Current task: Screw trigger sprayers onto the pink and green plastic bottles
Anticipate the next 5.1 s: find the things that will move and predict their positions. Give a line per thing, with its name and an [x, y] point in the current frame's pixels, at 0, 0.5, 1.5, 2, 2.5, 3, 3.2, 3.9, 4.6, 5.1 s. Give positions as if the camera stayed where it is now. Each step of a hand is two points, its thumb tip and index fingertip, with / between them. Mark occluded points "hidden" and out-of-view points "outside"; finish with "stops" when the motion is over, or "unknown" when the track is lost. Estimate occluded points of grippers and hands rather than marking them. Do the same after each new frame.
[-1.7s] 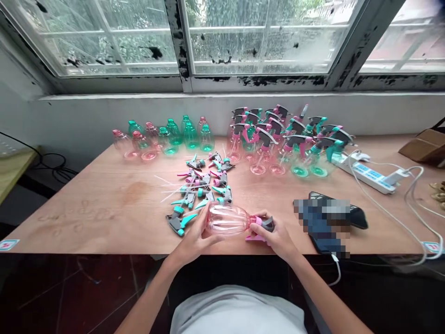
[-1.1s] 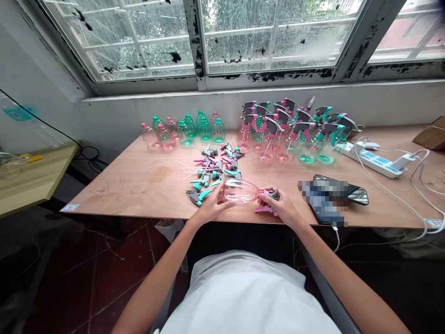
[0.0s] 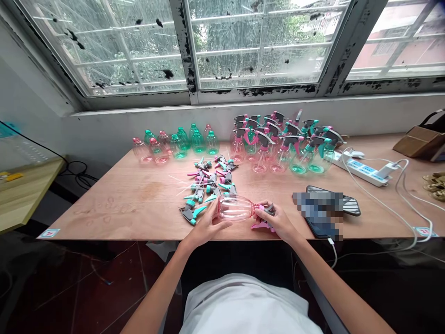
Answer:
pink plastic bottle: [235, 209] [235, 209] [226, 180] [230, 195] [233, 195] [231, 194] [230, 197] [225, 196] [230, 203] [234, 203]
pink and grey trigger sprayer: [265, 213] [264, 213] [252, 180] [258, 202] [261, 202] [259, 203] [259, 205] [253, 201] [260, 212] [265, 208]
left hand: [231, 221]/[221, 193] [229, 221]/[220, 192] [223, 192]/[211, 172] [223, 205]/[213, 188] [227, 206]/[216, 189] [226, 204]/[217, 189] [226, 204]/[216, 190] [223, 202]/[210, 188] [232, 215]/[209, 188] [233, 213]/[214, 189]
right hand: [255, 210]/[257, 210] [254, 211]/[256, 210] [245, 177]/[246, 180] [246, 199]/[248, 198] [251, 198]/[252, 197] [249, 198]/[251, 197] [247, 202]/[249, 201] [243, 197]/[243, 197] [248, 210]/[249, 209] [254, 207]/[254, 204]

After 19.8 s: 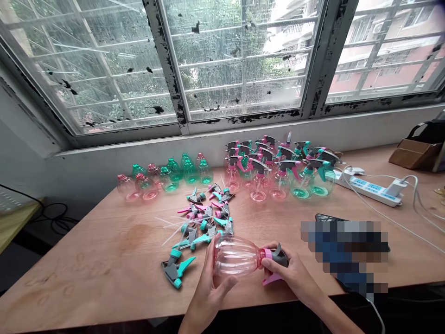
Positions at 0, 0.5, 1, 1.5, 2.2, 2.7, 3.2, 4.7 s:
pink plastic bottle: [238, 255] [237, 254] [238, 253] [241, 251] [240, 246] [234, 273] [248, 268] [238, 193]
pink and grey trigger sprayer: [277, 260] [277, 261] [277, 260] [280, 258] [280, 260] [279, 285] [295, 273] [239, 174]
left hand: [232, 273]/[214, 236] [231, 271]/[215, 237] [235, 270]/[216, 235] [227, 265]/[219, 239] [224, 262]/[221, 244] [220, 268]/[218, 242] [252, 274]/[238, 246] [229, 213]/[228, 205]
right hand: [261, 259]/[262, 255] [261, 259]/[263, 261] [262, 259]/[265, 260] [264, 254]/[264, 262] [264, 258]/[263, 271] [262, 294]/[257, 269] [281, 281]/[270, 263] [238, 174]/[242, 170]

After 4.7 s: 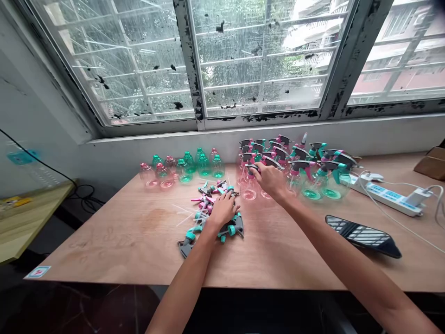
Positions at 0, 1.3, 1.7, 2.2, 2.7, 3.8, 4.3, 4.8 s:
green plastic bottle: [184, 172] [185, 172] [186, 171] [193, 160] [212, 222] [251, 231] [248, 235] [249, 239]
teal and grey trigger sprayer: [238, 223] [238, 223] [237, 224] [255, 247] [316, 235] [290, 248] stops
left hand: [239, 205]/[238, 197] [187, 168]/[183, 162] [187, 169]/[182, 164] [201, 166]/[189, 152] [210, 232]/[212, 207] [250, 246]/[235, 214] [249, 250]/[232, 219] [248, 252]/[231, 219]
right hand: [251, 168]/[255, 165] outside/[225, 302] [236, 244]/[226, 226] [255, 272]/[245, 244] [308, 254]/[307, 222] [280, 243]/[277, 240] [272, 249]/[272, 247] [273, 247]/[276, 245]

